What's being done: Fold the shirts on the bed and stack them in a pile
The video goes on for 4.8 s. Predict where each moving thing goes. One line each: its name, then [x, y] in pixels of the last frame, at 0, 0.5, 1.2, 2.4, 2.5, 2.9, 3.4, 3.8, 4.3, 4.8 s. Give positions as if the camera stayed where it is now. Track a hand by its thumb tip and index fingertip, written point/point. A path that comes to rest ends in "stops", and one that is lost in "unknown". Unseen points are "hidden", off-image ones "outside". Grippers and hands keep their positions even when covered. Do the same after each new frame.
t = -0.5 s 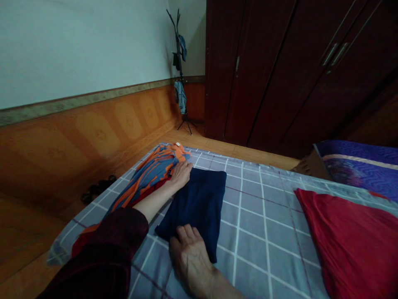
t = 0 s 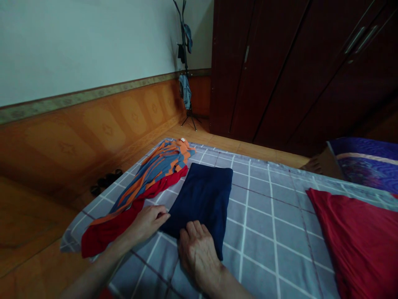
navy blue folded shirt: [202, 202] [200, 204] [202, 198] [201, 207] [202, 206] [202, 207] [206, 197] [205, 209] [203, 215] [202, 204]
left hand: [169, 214]/[163, 223] [174, 216]/[178, 205] [235, 224]/[242, 200] [220, 187]/[222, 172] [219, 182]/[219, 169] [210, 189]/[210, 174] [194, 226]/[195, 197] [191, 231]/[189, 199] [192, 237]/[191, 199] [192, 175]/[195, 168]
right hand: [184, 241]/[182, 243] [192, 245]/[194, 230] [187, 272]/[191, 236] [194, 245]/[192, 235] [194, 246]/[191, 235] [194, 249]/[191, 235] [197, 237]/[197, 213] [212, 215]/[219, 194] [192, 190]/[196, 176] [171, 238]/[172, 224]

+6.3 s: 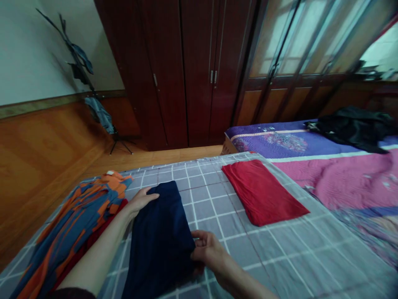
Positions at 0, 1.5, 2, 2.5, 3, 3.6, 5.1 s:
navy blue folded shirt: [160, 237] [274, 195] [274, 197] [270, 194] [276, 185] [270, 188] [220, 173]
left hand: [162, 195]/[161, 190] [240, 165]/[242, 159] [270, 183]/[267, 171] [262, 178]/[257, 168] [275, 221]/[268, 198] [278, 226]/[266, 199] [137, 206]/[130, 189]
right hand: [192, 257]/[183, 241] [302, 210]/[288, 198] [273, 207]/[277, 191] [269, 207]/[276, 190] [272, 205]/[276, 191] [259, 176]/[265, 167] unknown

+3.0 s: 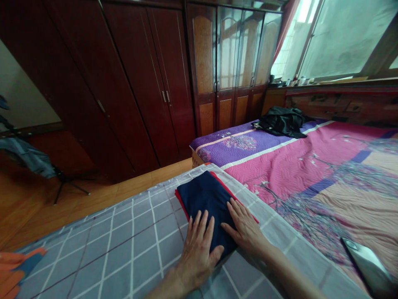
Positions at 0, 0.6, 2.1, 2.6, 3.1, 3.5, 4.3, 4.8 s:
navy blue folded shirt: [208, 208] [208, 210] [121, 225] stops
orange and blue striped shirt: [16, 267] [16, 267] [16, 267] hidden hidden hidden outside outside
left hand: [222, 249]/[215, 218] [225, 255]/[214, 220] outside outside outside outside [81, 295]/[82, 268] outside
right hand: [223, 223]/[227, 203] [210, 190]/[216, 178] unknown

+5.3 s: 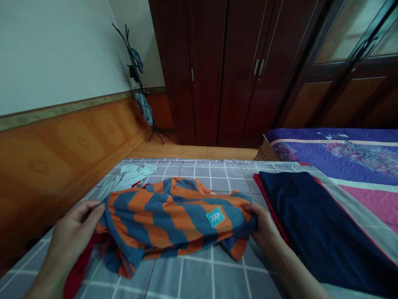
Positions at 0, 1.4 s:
orange and blue striped shirt: [174, 218] [121, 224]
right hand: [243, 207]/[240, 203] [189, 185]/[188, 188]

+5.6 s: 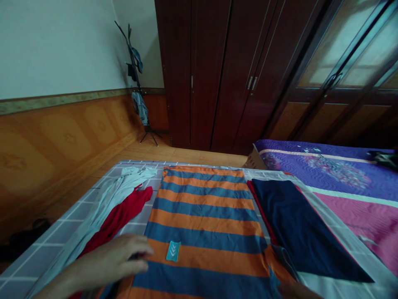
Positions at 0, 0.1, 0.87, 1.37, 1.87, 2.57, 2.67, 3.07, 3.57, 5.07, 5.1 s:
orange and blue striped shirt: hidden [201, 230] [199, 211] [198, 209] [196, 208] [197, 203] [196, 204] [201, 206] [203, 207] [199, 215] [198, 216]
left hand: [152, 242]/[156, 244] [159, 208]/[162, 211] [164, 163]/[166, 164] [165, 162]/[164, 162] unknown

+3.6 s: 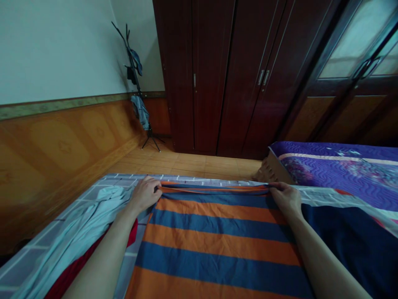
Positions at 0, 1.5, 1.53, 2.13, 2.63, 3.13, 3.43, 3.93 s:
orange and blue striped shirt: [218, 249] [212, 261] [210, 262] [220, 271] [220, 297] [218, 294] [217, 289] outside
left hand: [158, 189]/[161, 191] [163, 178]/[162, 180] [162, 178]/[162, 179] [166, 177]/[164, 174] [150, 220]/[149, 222] [159, 200]/[154, 198] [152, 198]/[147, 193] [160, 200]/[161, 191]
right hand: [273, 188]/[269, 185] [269, 185]/[269, 187] [269, 185]/[269, 186] [258, 224]/[257, 205] outside outside outside outside

